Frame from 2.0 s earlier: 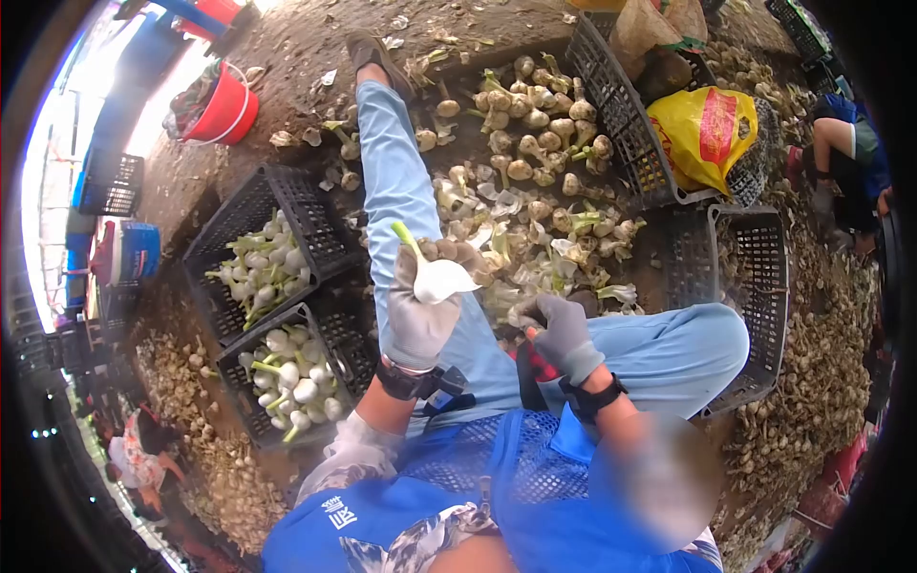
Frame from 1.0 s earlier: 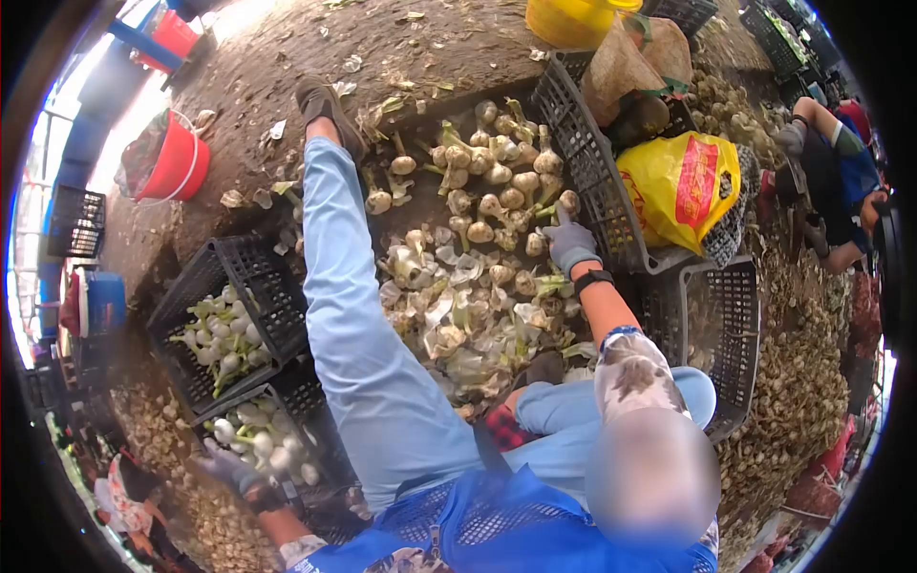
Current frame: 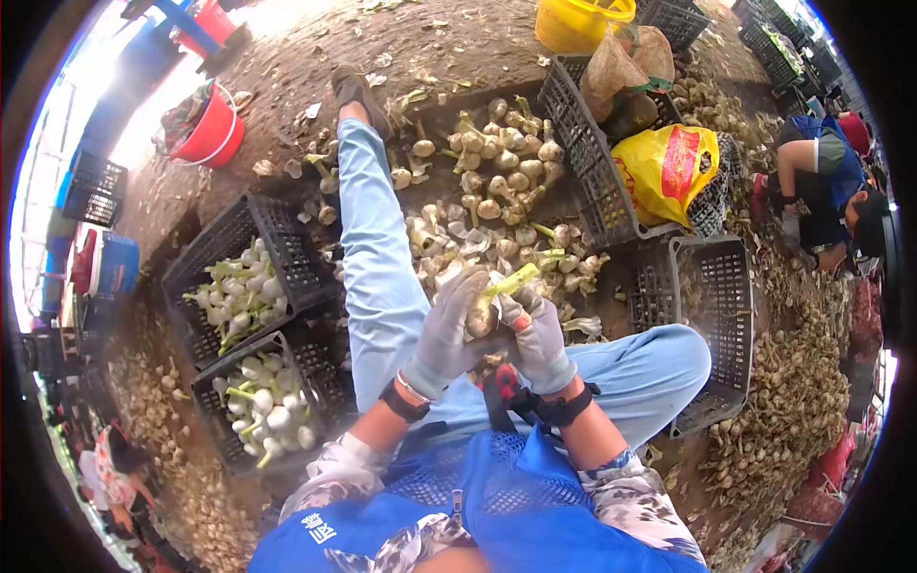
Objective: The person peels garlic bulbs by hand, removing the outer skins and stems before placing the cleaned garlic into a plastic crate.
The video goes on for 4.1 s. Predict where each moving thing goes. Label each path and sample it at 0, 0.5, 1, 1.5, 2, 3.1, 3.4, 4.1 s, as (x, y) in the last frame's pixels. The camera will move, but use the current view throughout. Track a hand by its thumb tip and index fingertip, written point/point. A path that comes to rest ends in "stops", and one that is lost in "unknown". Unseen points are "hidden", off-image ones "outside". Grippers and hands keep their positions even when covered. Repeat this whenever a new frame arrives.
garlic bulb with green stem: (483, 314) (477, 365) (483, 350) (477, 335) (506, 324) (388, 299) (253, 379) hidden
garlic bulb with green stem: (563, 236) (563, 236) (563, 236) (563, 236) (563, 236) hidden hidden (467, 321)
left hand: (502, 335)/(481, 272) (468, 363)/(503, 344) (463, 343)/(469, 314) (480, 354)/(480, 323) (466, 357)/(469, 348) (365, 265)/(383, 267) (236, 368)/(239, 363) (455, 347)/(425, 301)
right hand: (502, 298)/(487, 287) (495, 326)/(494, 303) (515, 330)/(504, 319) (513, 351)/(504, 317) (544, 312)/(528, 297) (544, 234)/(552, 214) (556, 235)/(555, 219) (457, 320)/(444, 302)

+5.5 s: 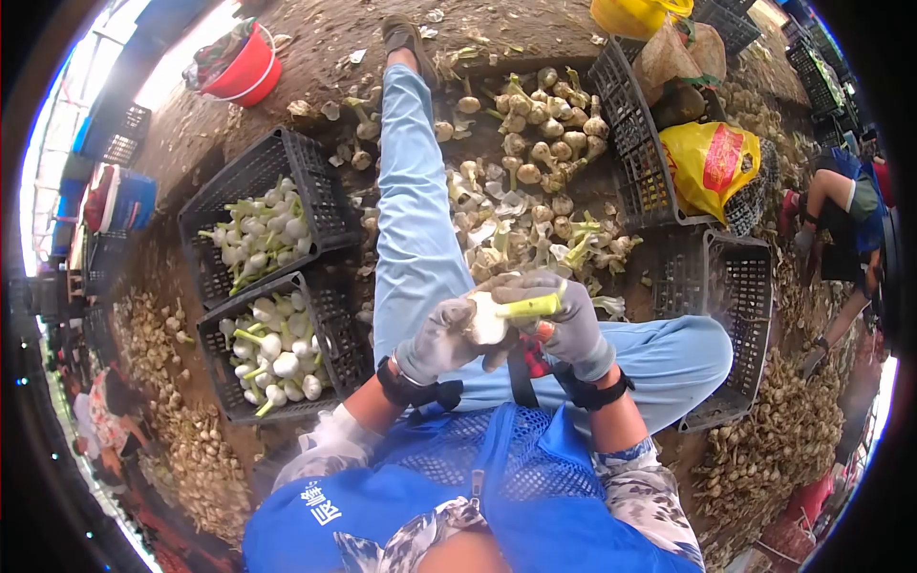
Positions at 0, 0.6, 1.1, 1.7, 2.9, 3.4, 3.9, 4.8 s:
garlic bulb with green stem: (486, 317) (499, 302) (535, 291) (552, 276) (508, 213) hidden hidden hidden
garlic bulb with green stem: hidden hidden hidden hidden hidden hidden (530, 191) (514, 296)
left hand: (464, 305)/(523, 287) (500, 319)/(511, 279) (494, 315)/(488, 303) (490, 329)/(481, 323) (500, 219)/(494, 194) (239, 305)/(226, 303) (538, 214)/(517, 170) (492, 287)/(529, 273)
right hand: (514, 329)/(503, 305) (539, 317)/(524, 287) (574, 303)/(557, 278) (601, 257)/(582, 243) (546, 251)/(523, 229) (573, 158)/(580, 168) (563, 188)/(550, 173) (571, 247)/(585, 215)

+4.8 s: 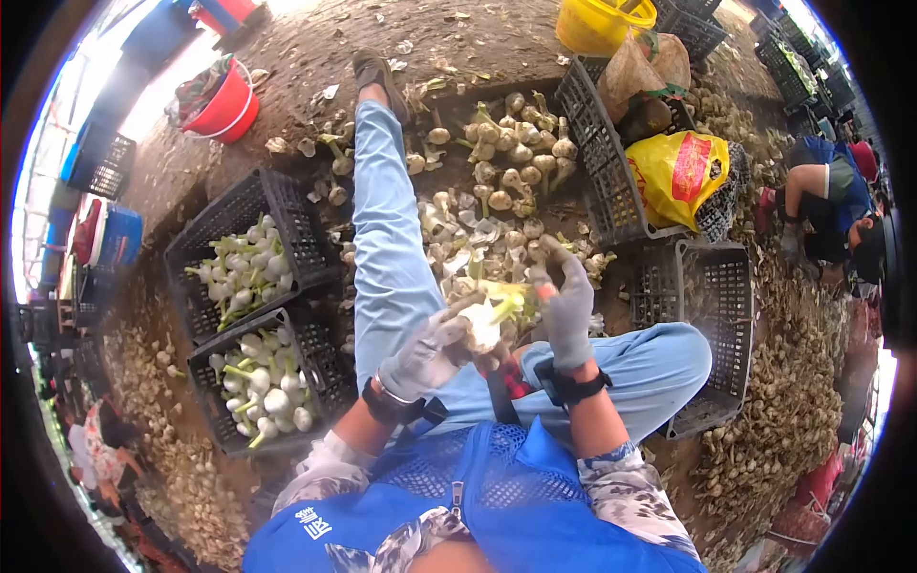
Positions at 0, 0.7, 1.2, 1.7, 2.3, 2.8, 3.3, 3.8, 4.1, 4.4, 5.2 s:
garlic bulb with green stem: (479, 327) (475, 320) (479, 319) (475, 335) (515, 299) (457, 298) (363, 261) hidden hidden hidden hidden
garlic bulb with dry skin and stem: hidden hidden hidden hidden hidden hidden hidden (465, 239) (448, 289) (441, 303) (442, 327)
left hand: (456, 320)/(493, 303) (472, 326)/(472, 284) (487, 337)/(470, 288) (454, 333)/(488, 302) (500, 381)/(500, 364) (477, 300)/(469, 276) (365, 249)/(360, 231) (333, 249)/(331, 216) (462, 304)/(437, 256) (464, 323)/(439, 274) (442, 331)/(444, 291)
right hand: (535, 274)/(548, 242) (501, 324)/(495, 308) (517, 329)/(497, 303) (514, 304)/(513, 283) (547, 276)/(530, 273) (512, 279)/(483, 277) (523, 225)/(537, 203) (485, 224)/(480, 219) (471, 278)/(458, 279) (465, 299)/(455, 288) (476, 332)/(469, 306)

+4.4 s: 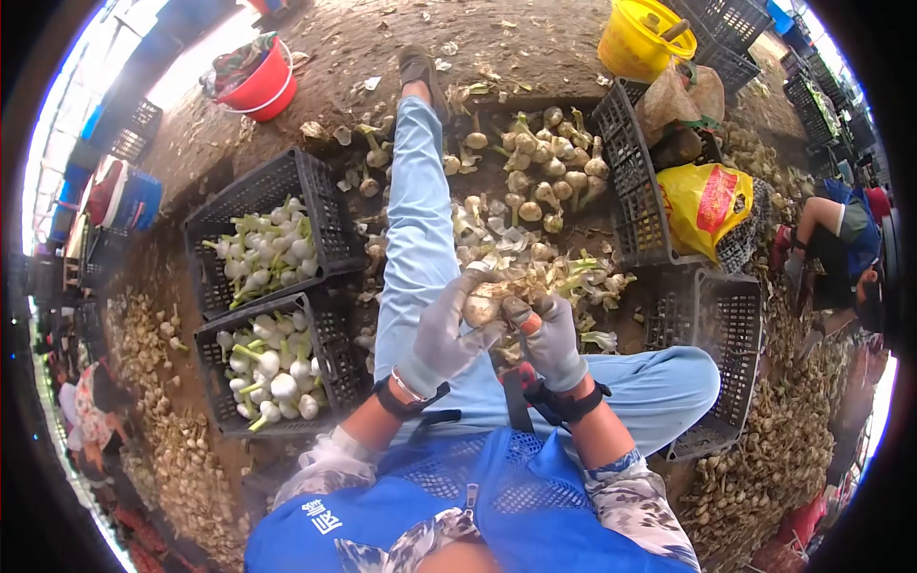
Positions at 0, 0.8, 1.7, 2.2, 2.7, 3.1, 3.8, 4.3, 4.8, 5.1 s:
garlic bulb with dry skin and stem: (483, 305) (482, 328) (540, 310) (526, 327) (573, 295) (526, 304) hidden hidden hidden hidden
garlic bulb with green stem: hidden hidden hidden hidden hidden hidden hidden (568, 241) (510, 303) (508, 314)
left hand: (503, 327)/(483, 276) (483, 332)/(486, 293) (507, 378)/(513, 354) (507, 347)/(513, 331) (474, 349)/(479, 335) (534, 333)/(523, 287) (307, 221)/(273, 197) (531, 278)/(522, 243) (532, 331)/(509, 274) (524, 335)/(506, 279)
right hand: (507, 303)/(497, 291) (514, 336)/(511, 311) (593, 288)/(575, 276) (551, 346)/(544, 316) (612, 284)/(594, 270) (564, 301)/(531, 293) (559, 266)/(557, 247) (588, 240)/(565, 236) (529, 296)/(515, 288) (525, 306)/(513, 320)

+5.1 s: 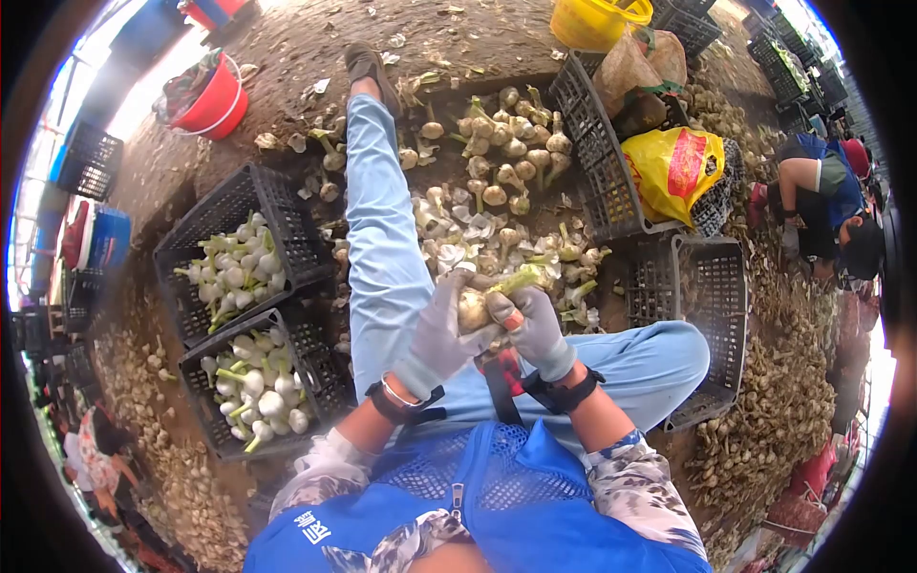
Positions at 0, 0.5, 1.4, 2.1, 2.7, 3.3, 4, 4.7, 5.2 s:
garlic bulb with green stem: (474, 308) (463, 323) (498, 314) (542, 280) (524, 280) (505, 270) (517, 275) (223, 251) hidden
left hand: (494, 327)/(468, 271) (473, 337)/(488, 296) (494, 347)/(490, 319) (467, 334)/(460, 329) (517, 304)/(506, 271) (493, 296)/(491, 262) (482, 319)/(484, 300) (204, 239)/(192, 239) (498, 266)/(468, 220)
right hand: (490, 298)/(481, 313) (497, 329)/(476, 300) (529, 333)/(506, 315) (586, 254)/(564, 243) (533, 275)/(504, 266) (532, 269)/(518, 281) (540, 256)/(530, 277) (570, 240)/(582, 234) (550, 223)/(550, 223)

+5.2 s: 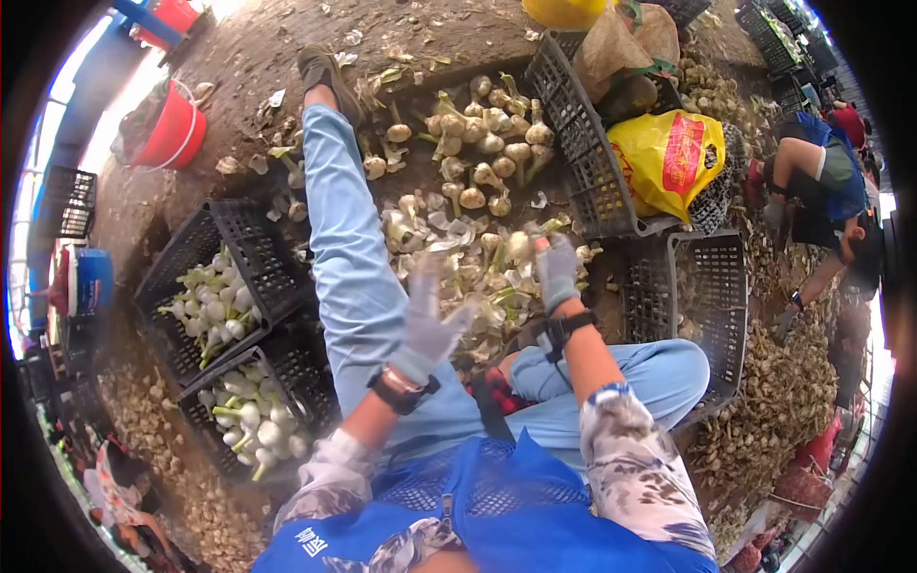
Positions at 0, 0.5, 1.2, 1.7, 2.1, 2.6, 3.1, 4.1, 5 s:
garlic bulb with green stem: hidden (453, 337) (440, 380) (482, 354) (471, 371) (512, 327) (485, 341) (186, 306) hidden
garlic bulb with dry skin and stem: hidden hidden hidden hidden hidden hidden hidden (575, 259) (443, 340)
left hand: (473, 302)/(436, 253) (463, 352)/(448, 303) (420, 378)/(449, 343) (472, 422)/(470, 411) (447, 386)/(441, 357) (443, 369)/(444, 361) (457, 365)/(460, 355) (180, 296)/(169, 298) (470, 355)/(436, 307)
right hand: (532, 234)/(532, 231) (484, 332)/(467, 333) (488, 360)/(481, 330) (530, 329)/(503, 319) (493, 381)/(487, 357) (562, 317)/(537, 295) (524, 322)/(505, 311) (562, 266)/(573, 261) (471, 327)/(454, 323)

